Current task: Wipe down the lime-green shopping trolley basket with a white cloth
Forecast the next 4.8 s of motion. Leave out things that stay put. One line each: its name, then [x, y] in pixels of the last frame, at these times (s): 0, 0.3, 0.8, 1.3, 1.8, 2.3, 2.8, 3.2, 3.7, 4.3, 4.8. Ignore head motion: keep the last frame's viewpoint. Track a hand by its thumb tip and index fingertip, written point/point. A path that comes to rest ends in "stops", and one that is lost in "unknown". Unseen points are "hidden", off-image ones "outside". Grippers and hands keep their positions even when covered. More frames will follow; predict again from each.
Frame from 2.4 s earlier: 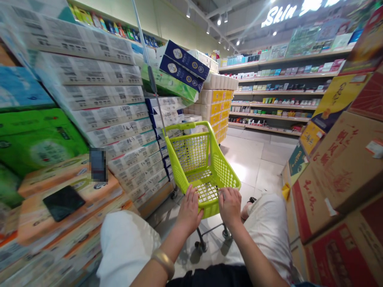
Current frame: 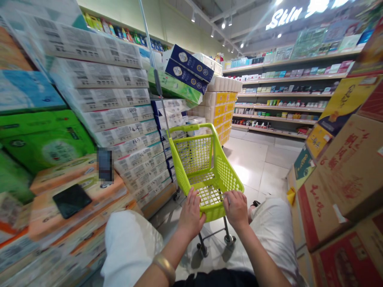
white cloth: [227, 202] [211, 209] [211, 209] [211, 209] [214, 208] [221, 204] [224, 202] [221, 204] [214, 207] [219, 209] [199, 218]
left hand: [200, 213]/[203, 202] [200, 213]/[203, 201] [201, 213]/[203, 202] [200, 214]/[202, 202] [198, 215]/[201, 203] [198, 215]/[201, 203] [198, 215]/[202, 202] [197, 216]/[200, 203] [197, 215]/[200, 204] [184, 215]/[190, 202] [162, 206]/[169, 188]
right hand: [224, 197]/[221, 197] [212, 203]/[209, 204] [212, 204]/[209, 204] [213, 203]/[209, 204] [216, 202]/[212, 203] [220, 199]/[216, 200] [222, 197]/[219, 198] [219, 200]/[216, 200] [215, 203]/[212, 205] [219, 204]/[216, 207] [200, 214]/[194, 212]

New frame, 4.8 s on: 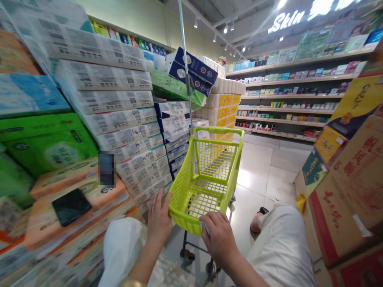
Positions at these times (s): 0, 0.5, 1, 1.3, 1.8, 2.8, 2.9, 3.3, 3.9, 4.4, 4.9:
lime-green shopping trolley: [208, 182] [212, 181] [216, 183] [217, 182] [216, 181] [216, 181] [215, 181] [215, 181] [213, 182] stops
white cloth: [205, 228] [220, 204] hidden hidden hidden hidden hidden hidden [210, 202] stops
left hand: [165, 212]/[172, 193] [202, 222]/[206, 212] [207, 231]/[204, 234] [202, 226]/[201, 226] [200, 224]/[202, 214] [198, 224]/[199, 216] [199, 223]/[199, 215] [197, 223]/[197, 216] [192, 225]/[192, 219] [191, 226]/[191, 222] [191, 226]/[192, 215]
right hand: [206, 223]/[200, 221] [218, 202]/[214, 205] [225, 197]/[221, 199] [206, 210]/[204, 214] [200, 216]/[197, 218] [202, 211]/[200, 213] [209, 202]/[207, 205] [204, 207]/[203, 210] [208, 201]/[205, 203] [205, 203]/[202, 206] [207, 201]/[204, 203]

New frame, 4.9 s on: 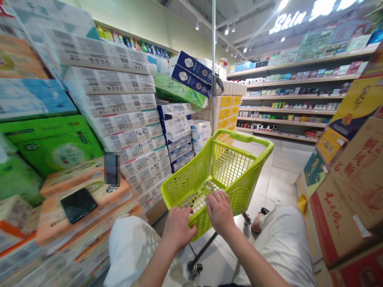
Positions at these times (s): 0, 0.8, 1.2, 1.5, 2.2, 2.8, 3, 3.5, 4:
white cloth: [209, 203] [216, 204] [215, 204] [214, 205] [212, 206] [218, 200] [214, 201] [220, 196] [223, 196]
left hand: [193, 225]/[194, 215] [201, 224]/[202, 211] [199, 224]/[201, 212] [200, 223]/[201, 211] [199, 223]/[201, 211] [197, 224]/[200, 211] [199, 223]/[201, 211] [197, 223]/[199, 210] [194, 223]/[197, 211]
right hand: [209, 200]/[206, 203] [213, 201]/[209, 201] [208, 205]/[204, 206] [209, 204]/[204, 204] [210, 204]/[206, 204] [215, 198]/[212, 199] [213, 198]/[210, 200] [218, 193]/[215, 195] [220, 192]/[218, 194]

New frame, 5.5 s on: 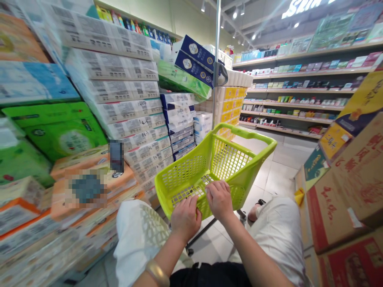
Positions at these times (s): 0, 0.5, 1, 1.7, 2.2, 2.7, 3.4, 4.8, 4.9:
white cloth: [209, 192] [212, 191] [215, 190] [213, 191] [210, 194] [205, 197] hidden [213, 193] [224, 189]
left hand: [195, 209]/[198, 198] [198, 209]/[200, 197] [199, 209]/[201, 198] [199, 210]/[201, 198] [200, 210]/[201, 198] [197, 209]/[199, 199] [189, 203]/[189, 192] [199, 211]/[203, 198] [199, 211]/[203, 198]
right hand: [208, 189]/[205, 190] [210, 189]/[207, 190] [213, 187]/[210, 188] [212, 188]/[208, 188] [210, 190]/[206, 191] [206, 191]/[203, 193] [202, 192]/[200, 194] [212, 190]/[209, 190] [221, 185]/[217, 184]

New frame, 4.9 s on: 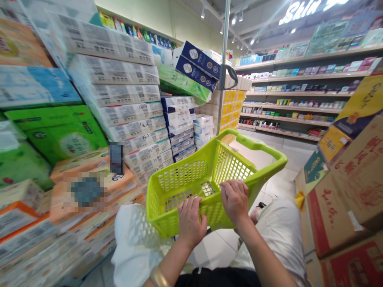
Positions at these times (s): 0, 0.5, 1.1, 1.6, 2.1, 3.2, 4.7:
white cloth: [224, 192] [221, 195] [223, 194] [225, 193] [224, 194] [224, 193] [257, 188]
left hand: [200, 215]/[203, 201] [200, 217]/[204, 202] [200, 217]/[203, 202] [200, 216]/[203, 202] [199, 217]/[202, 203] [199, 215]/[202, 203] [232, 204]/[239, 183]
right hand: [222, 188]/[217, 187] [218, 191]/[215, 190] [221, 190]/[216, 188] [224, 189]/[219, 187] [222, 190]/[218, 188] [224, 189]/[219, 187] [255, 181]/[251, 178]

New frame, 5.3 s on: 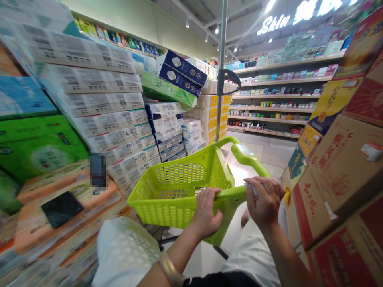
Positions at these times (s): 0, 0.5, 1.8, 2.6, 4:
lime-green shopping trolley: [200, 187] [199, 188] [190, 191] stops
white cloth: [251, 190] [249, 191] [234, 184] [229, 187] [239, 172]
left hand: [217, 211]/[222, 194] [218, 213]/[223, 196] [230, 202]/[229, 199] [225, 202]/[227, 202] [229, 183]/[233, 181]
right hand: [248, 185]/[243, 182] [245, 186]/[241, 183] [236, 186]/[228, 181] [229, 187]/[224, 184] [232, 184]/[235, 181]

